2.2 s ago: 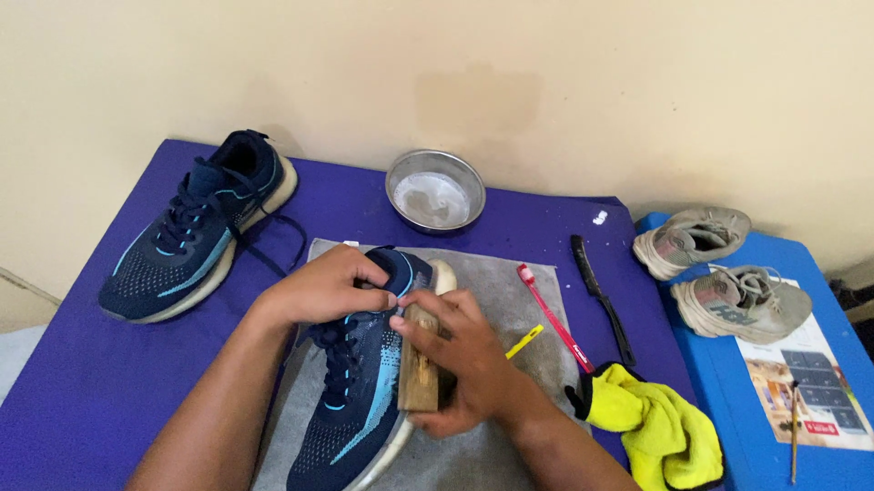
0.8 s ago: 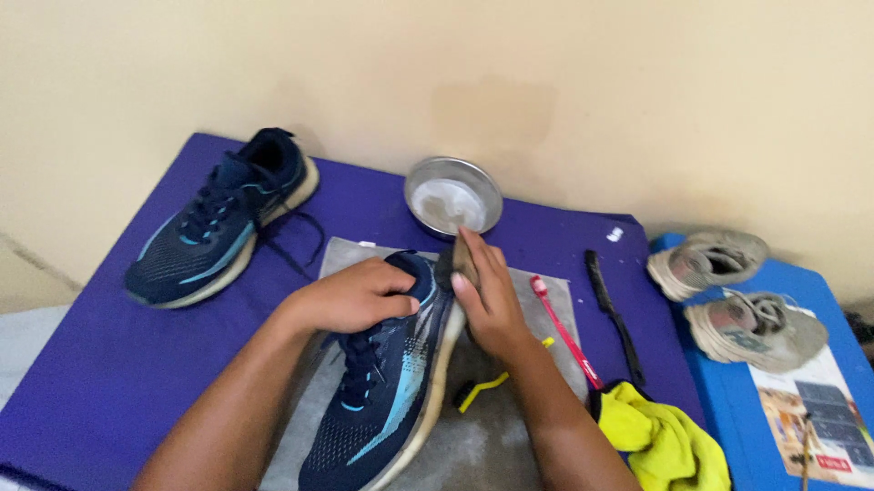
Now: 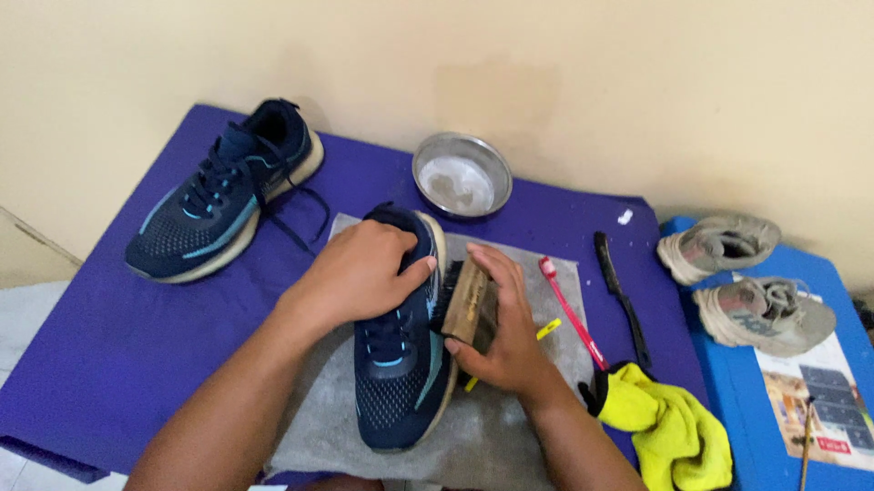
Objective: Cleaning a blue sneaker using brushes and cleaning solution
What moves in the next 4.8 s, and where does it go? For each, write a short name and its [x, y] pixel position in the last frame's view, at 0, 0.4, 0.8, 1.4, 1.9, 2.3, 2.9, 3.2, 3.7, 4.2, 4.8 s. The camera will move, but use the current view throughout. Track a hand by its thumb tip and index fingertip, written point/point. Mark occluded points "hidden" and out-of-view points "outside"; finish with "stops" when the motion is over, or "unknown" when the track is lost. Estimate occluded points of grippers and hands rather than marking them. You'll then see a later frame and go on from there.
wooden block brush with black bristles: [462, 300] [469, 294] [449, 344] [457, 321] [461, 305] [462, 316] [469, 293] [467, 356] [464, 317] [444, 375] [451, 375]
left hand: [430, 262]/[403, 268] [400, 316]/[407, 296] [423, 313]/[406, 295] [425, 295]/[409, 290] [420, 306]/[412, 290] [423, 302]/[412, 290] [426, 299]/[419, 289] [416, 300]/[413, 289] [416, 297]/[405, 291] [425, 301]/[408, 290] [435, 302]/[421, 291]
right hand: [440, 346]/[473, 256] [451, 346]/[491, 253] [445, 399]/[456, 293] [435, 369]/[461, 271] [436, 351]/[483, 257] [444, 366]/[470, 268] [444, 332]/[474, 242] [449, 413]/[450, 294] [436, 361]/[467, 262] [427, 425]/[442, 310] [429, 419]/[465, 308]

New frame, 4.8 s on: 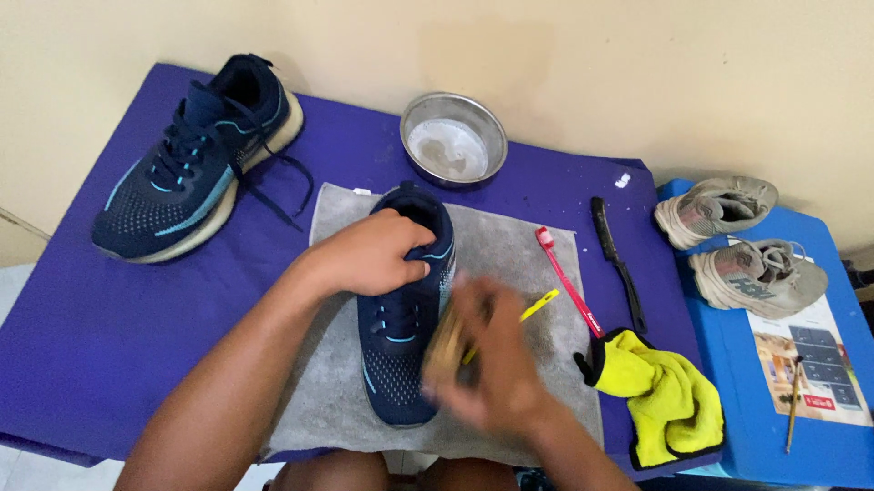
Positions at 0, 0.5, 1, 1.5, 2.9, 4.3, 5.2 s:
wooden block brush with black bristles: [445, 348] [459, 335] [421, 368] [418, 406] [506, 257] [530, 257] [530, 257]
yellow microfiber cloth: [657, 391] [657, 391] [657, 391] [657, 391] [657, 391] [404, 435] [420, 385]
left hand: [426, 273]/[411, 262] [426, 274]/[413, 263] [421, 273]/[406, 260] [422, 275]/[409, 265] [426, 268]/[419, 263] [419, 273]/[398, 260] [412, 268]/[393, 257]
right hand: [424, 392]/[458, 279] [442, 367]/[477, 278] [426, 410]/[433, 302] [403, 439]/[426, 332] [543, 242]/[531, 235] [375, 443]/[384, 435] [372, 375]/[366, 319]

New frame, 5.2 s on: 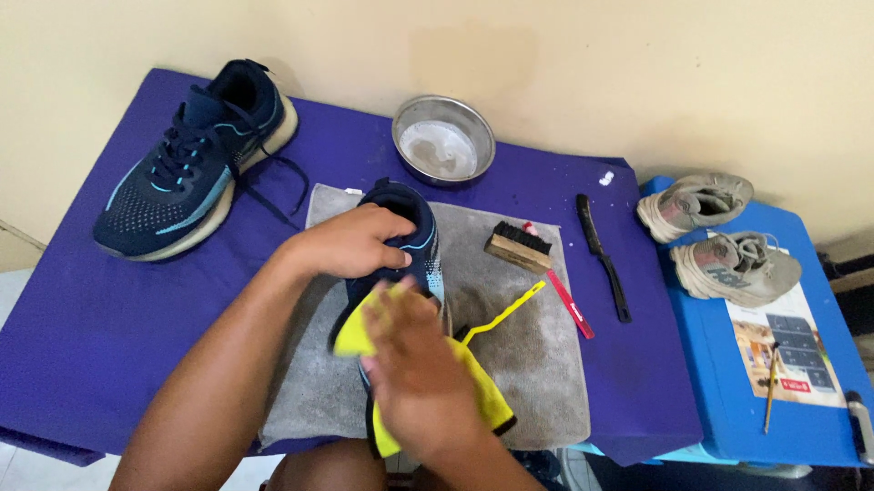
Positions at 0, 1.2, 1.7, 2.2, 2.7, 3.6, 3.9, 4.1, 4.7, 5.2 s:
navy blue sneaker: [395, 286] [389, 301] [381, 304] [384, 306] [404, 302] [409, 306] [412, 287] [421, 299] [405, 303] [403, 302]
wooden block brush with black bristles: [519, 248] [519, 248] [519, 248] [519, 248] [519, 248] [519, 248] [532, 244] [547, 239] [527, 245] [532, 217]
yellow microfiber cloth: [417, 371] [509, 287] [428, 335] [417, 274] [682, 375] [645, 371] stops
left hand: [408, 262]/[390, 252] [391, 258]/[405, 252] [399, 265]/[396, 255] [394, 263]/[412, 250] [410, 216]/[384, 246] [468, 263]/[414, 254] [428, 237]/[396, 237] [430, 259]/[396, 254] [426, 267]/[391, 262] [426, 258]/[390, 258]
right hand: [370, 363]/[365, 309] [497, 255]/[491, 233] [422, 311]/[424, 270] [402, 201]/[389, 172] [752, 364]/[786, 313] [558, 212]/[557, 204] [535, 234]/[538, 217] [518, 245]/[524, 216] [516, 272]/[511, 233] [532, 228]/[523, 211]

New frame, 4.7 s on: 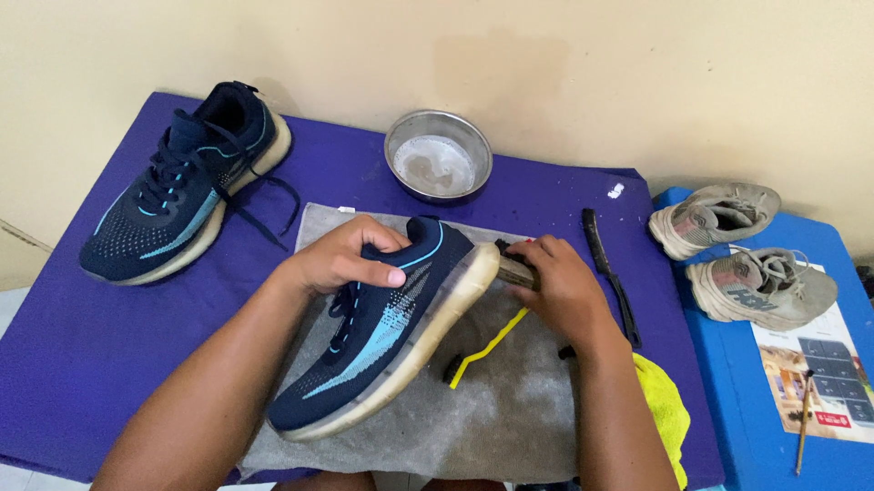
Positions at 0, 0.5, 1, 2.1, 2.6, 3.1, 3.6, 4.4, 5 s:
navy blue sneaker: [384, 331] [384, 329] [385, 325] [372, 318] stops
wooden block brush with black bristles: [518, 267] [521, 238] [539, 220] [473, 265] [469, 271] [434, 312] [462, 270] [466, 270] [412, 349]
left hand: [406, 293]/[371, 288] [409, 282]/[372, 283] [410, 279]/[372, 279] [395, 274]/[367, 278] [392, 276]/[369, 280] [393, 275]/[368, 277] [389, 265]/[388, 276] [396, 278]/[367, 280] [391, 269]/[384, 278]
right hand: [514, 293]/[507, 252] [530, 247]/[520, 228] [555, 234]/[570, 201] [491, 284]/[476, 246] [445, 290]/[476, 256] [408, 350]/[434, 294] [437, 292]/[462, 256] [442, 293]/[463, 260] [393, 398]/[395, 345]

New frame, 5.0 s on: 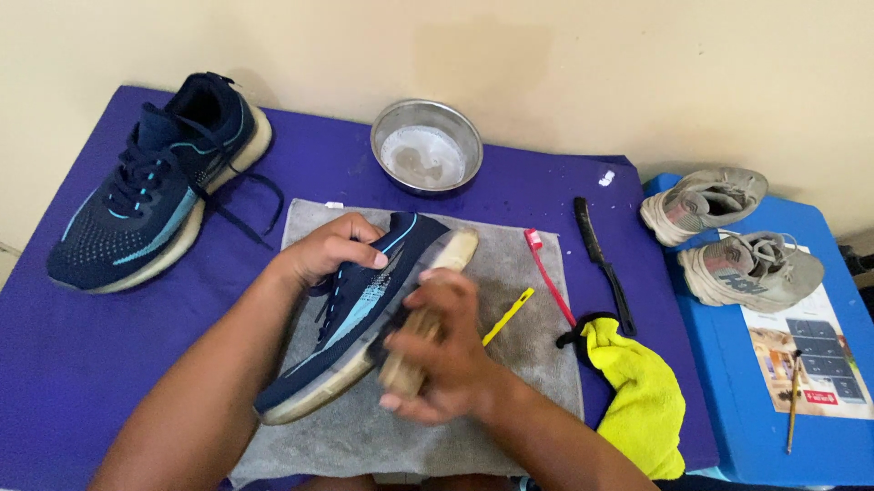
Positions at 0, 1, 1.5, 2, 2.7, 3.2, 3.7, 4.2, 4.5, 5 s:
wooden block brush with black bristles: [407, 352] [478, 255] [423, 340] [481, 251] [475, 257] [432, 322] [514, 153] [424, 128] [420, 150] [458, 109]
left hand: [381, 265]/[374, 275] [389, 279]/[355, 278] [379, 272]/[364, 278] [384, 276]/[353, 275] stops
right hand: [388, 400]/[388, 345] [451, 269]/[470, 241] [401, 383]/[402, 342] [467, 255]/[482, 232] [448, 270]/[466, 242] [405, 359]/[417, 316] [498, 151]/[517, 130] [407, 151]/[425, 118] [403, 170]/[421, 141] [453, 85]/[463, 94]

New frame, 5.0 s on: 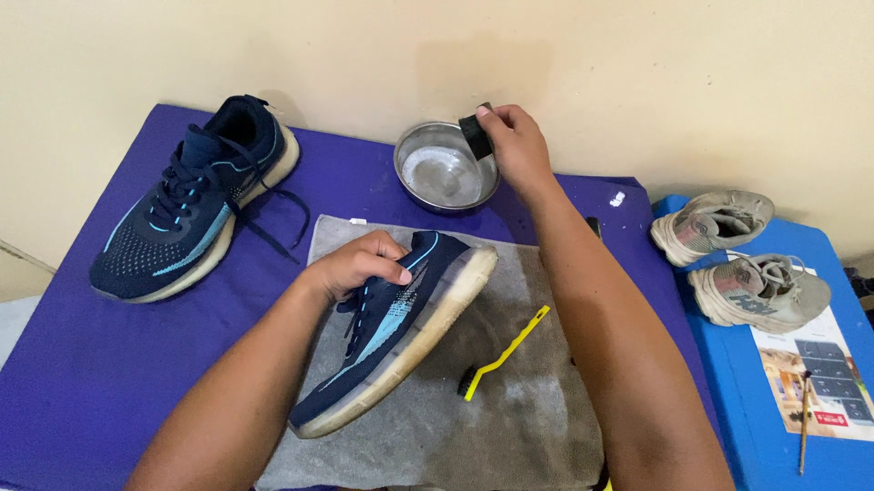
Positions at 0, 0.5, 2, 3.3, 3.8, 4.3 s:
wooden block brush with black bristles: [478, 132] [478, 131] [500, 197] [481, 294] [497, 281] [429, 377]
right hand: [475, 110]/[483, 118] [482, 108]/[478, 121] [521, 190]/[498, 164] [453, 315]/[472, 263] [470, 297]/[489, 251] [410, 434]/[404, 362]

